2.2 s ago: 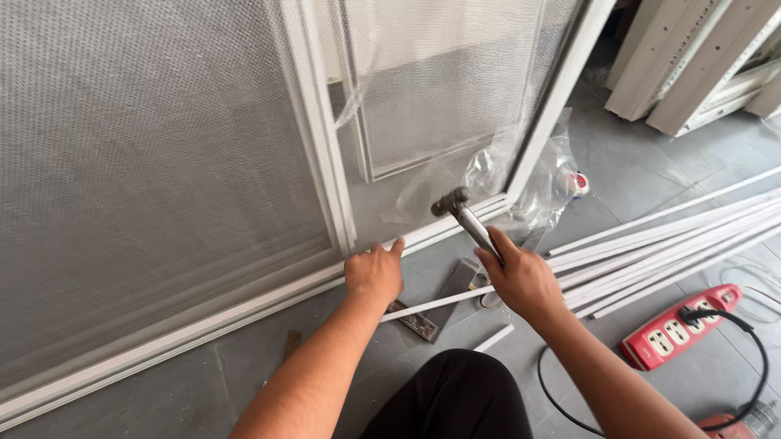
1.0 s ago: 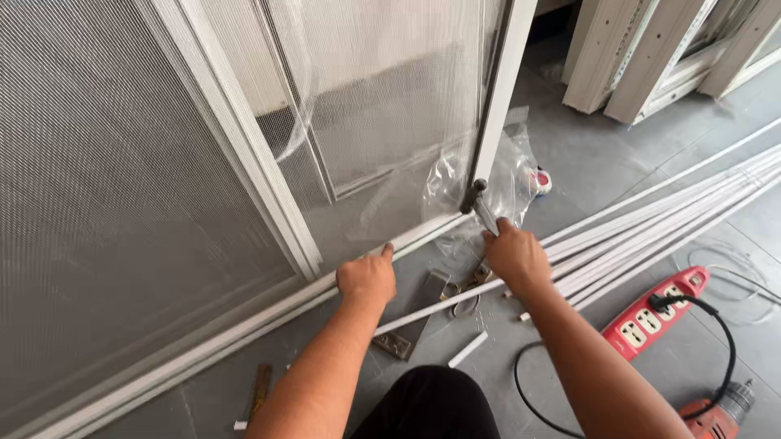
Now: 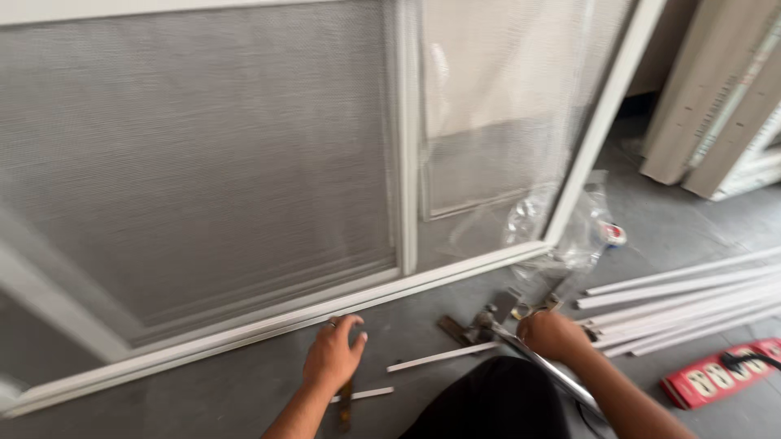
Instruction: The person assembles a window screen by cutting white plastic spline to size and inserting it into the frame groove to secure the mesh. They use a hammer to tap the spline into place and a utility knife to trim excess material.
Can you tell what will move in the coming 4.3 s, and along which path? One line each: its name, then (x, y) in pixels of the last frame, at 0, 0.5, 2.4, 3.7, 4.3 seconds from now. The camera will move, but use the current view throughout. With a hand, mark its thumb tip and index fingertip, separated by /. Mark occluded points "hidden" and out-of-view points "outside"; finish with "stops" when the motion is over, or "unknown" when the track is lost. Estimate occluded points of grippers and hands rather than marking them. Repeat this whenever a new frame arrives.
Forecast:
white-framed mesh window screen: (281, 165) (281, 165) (194, 81) (260, 187) (260, 187)
rusty yellow knife blade: (345, 405) (345, 405) (345, 405) (345, 405) (391, 404)
left hand: (363, 336)/(357, 322) (190, 332)/(187, 328) outside (213, 358)/(180, 343) (391, 417)/(388, 392)
right hand: (525, 336)/(520, 337) (253, 134)/(249, 65) outside (433, 227)/(468, 197) (551, 294)/(562, 281)

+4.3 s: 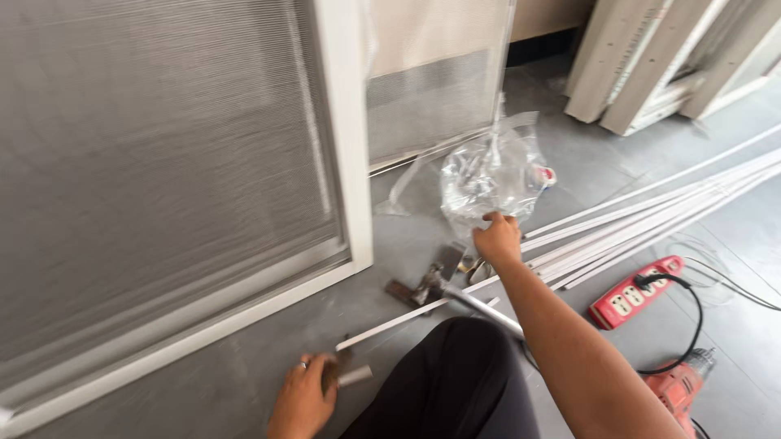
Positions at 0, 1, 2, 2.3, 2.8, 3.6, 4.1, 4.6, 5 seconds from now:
white plastic spline strip: (610, 205) (461, 233) (216, 306) (210, 301) (215, 295) (250, 289) stops
rusty yellow knife blade: (331, 372) (327, 386) (327, 386) (327, 386) (327, 386) (314, 379) (319, 376) (362, 267) (350, 255)
left hand: (335, 384)/(329, 360) (285, 328)/(274, 308) (82, 381)/(98, 379) (81, 371)/(103, 367) (200, 330)/(187, 319) (301, 272)/(300, 265) (311, 271)/(308, 263) (310, 272)/(305, 268) (307, 272)/(302, 270)
right hand: (477, 230)/(486, 216) (343, 287)/(340, 274) (344, 260)/(329, 256) (349, 252)/(329, 249) (353, 257)/(325, 248) (325, 397)/(328, 365) (337, 373)/(341, 362) (370, 271)/(371, 264) (361, 265)/(363, 254)

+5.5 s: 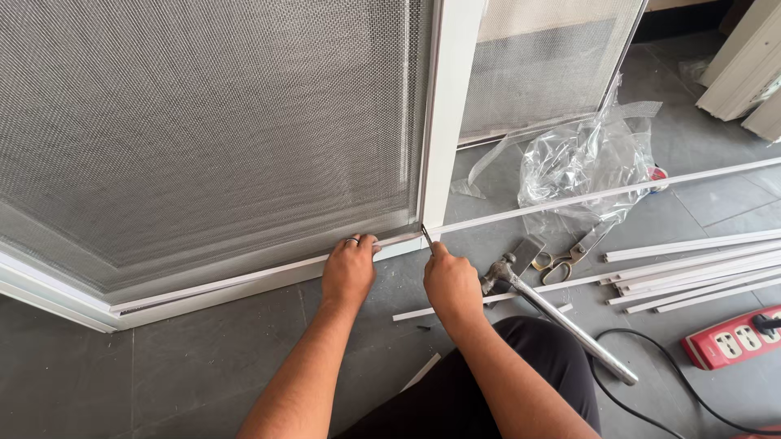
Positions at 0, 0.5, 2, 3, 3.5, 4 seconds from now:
white plastic spline strip: (323, 260) (322, 264) (254, 356) (263, 357) (261, 352) (259, 365)
rusty yellow knife blade: (430, 240) (451, 263) (327, 319) (337, 327) (329, 309) (337, 330)
left hand: (374, 246)/(370, 245) (377, 251)/(371, 248) (325, 324)/(318, 321) (329, 322)/(324, 327) stops
right hand: (433, 260)/(436, 256) (451, 276)/(446, 282) (336, 339)/(345, 340) (346, 351)/(353, 349) (349, 345)/(352, 342) (349, 350)/(354, 338)

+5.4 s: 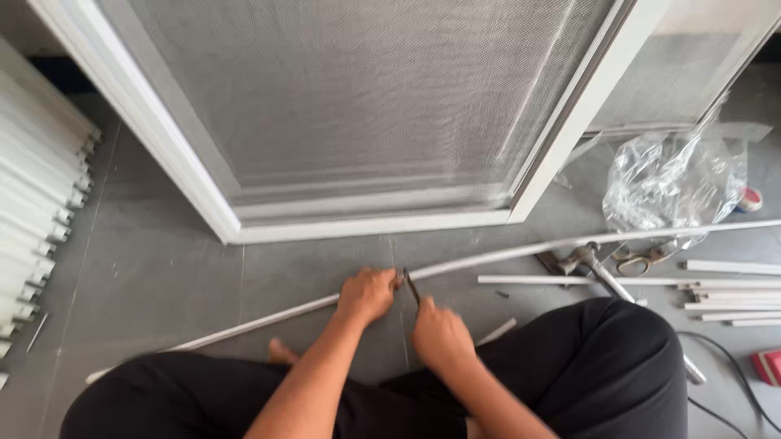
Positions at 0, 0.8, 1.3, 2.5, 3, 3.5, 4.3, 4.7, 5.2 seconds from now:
white plastic spline strip: (332, 300) (319, 274) (313, 267) (285, 266) (282, 272) (390, 220) (377, 209) (365, 206) (366, 210)
long white plastic spline offcut: hidden hidden hidden hidden (612, 261) (576, 244) stops
rusty yellow knife blade: (412, 289) (415, 282) (418, 307) stops
left hand: (397, 277)/(392, 278) (392, 257)/(385, 259) (411, 235)/(404, 229) (377, 289)/(393, 276) (386, 281)/(386, 275) (350, 230)/(364, 210) (239, 219)/(217, 219) (234, 222)/(212, 222) (237, 223)/(211, 223)
right hand: (421, 313)/(425, 300) (421, 308)/(429, 307) (423, 233)/(424, 213) (409, 283)/(406, 270) (406, 279)/(407, 274) (491, 207)/(484, 209) (471, 192)/(461, 198) (470, 191)/(450, 202) (470, 198)/(452, 206)

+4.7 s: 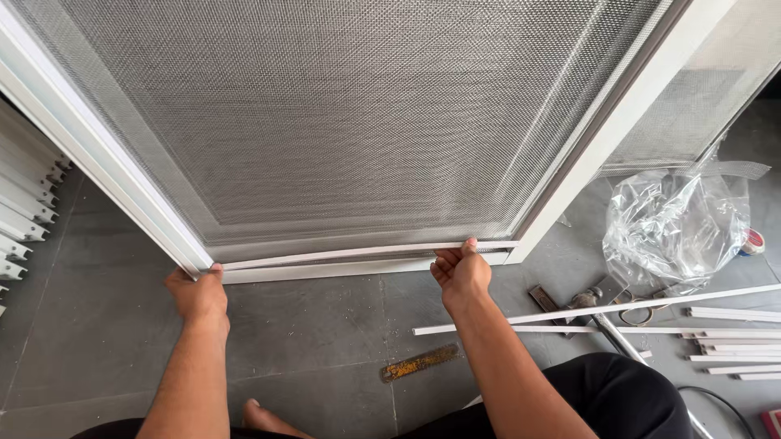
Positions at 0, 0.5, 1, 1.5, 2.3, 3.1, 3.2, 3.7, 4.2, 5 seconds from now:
steel hammer: (616, 337) (616, 337) (616, 337) (616, 337) (616, 337) (624, 354) (618, 336) (572, 271) (453, 255) (443, 254)
white plastic spline strip: (360, 251) (363, 257) (362, 264) (343, 259) (350, 256) (382, 281) (383, 282) (367, 278) (354, 264) (346, 266)
left hand: (216, 266)/(191, 265) (219, 269)/(190, 268) (221, 267)/(193, 265) (221, 266)/(193, 261) (265, 268)/(244, 264) (348, 292)/(350, 264) (346, 292)/(349, 263) (344, 295)/(350, 259) stops
right hand: (473, 239)/(451, 249) (472, 245)/(452, 253) (465, 247)/(445, 263) (391, 268)/(382, 260) (389, 267)/(380, 259) (618, 365)/(620, 344) (627, 357)/(628, 342) (564, 299)/(571, 279) (445, 267)/(455, 255) (439, 266)/(448, 254)

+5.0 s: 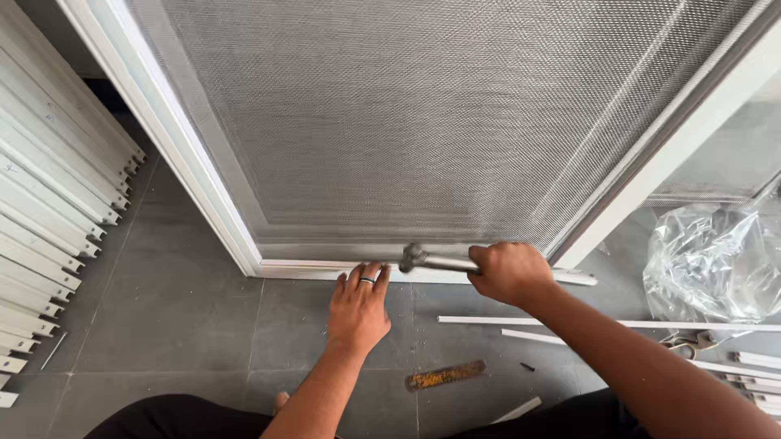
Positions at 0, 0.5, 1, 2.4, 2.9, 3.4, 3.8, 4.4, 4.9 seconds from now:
steel hammer: (482, 267) (520, 270) (571, 280) (611, 292) (443, 271) (381, 271) (331, 266) (315, 266) (393, 371)
white plastic spline strip: (397, 266) (409, 270) (423, 275) (435, 277) (394, 271) (359, 276) stops
left hand: (378, 304)/(384, 266) (377, 307)/(383, 266) (376, 307)/(382, 266) (360, 302)/(359, 261) (305, 304)/(293, 257) (307, 305)/(297, 260) (272, 288)/(253, 270) (261, 283)/(251, 264) (261, 282)/(242, 269)
right hand: (476, 279)/(485, 268) (513, 278)/(525, 272) (562, 286)/(568, 280) (595, 297)/(602, 293) (426, 279)/(451, 272) (379, 275)/(408, 269) (338, 268)/(367, 258) (324, 277)/(351, 266) (400, 381)/(406, 365)

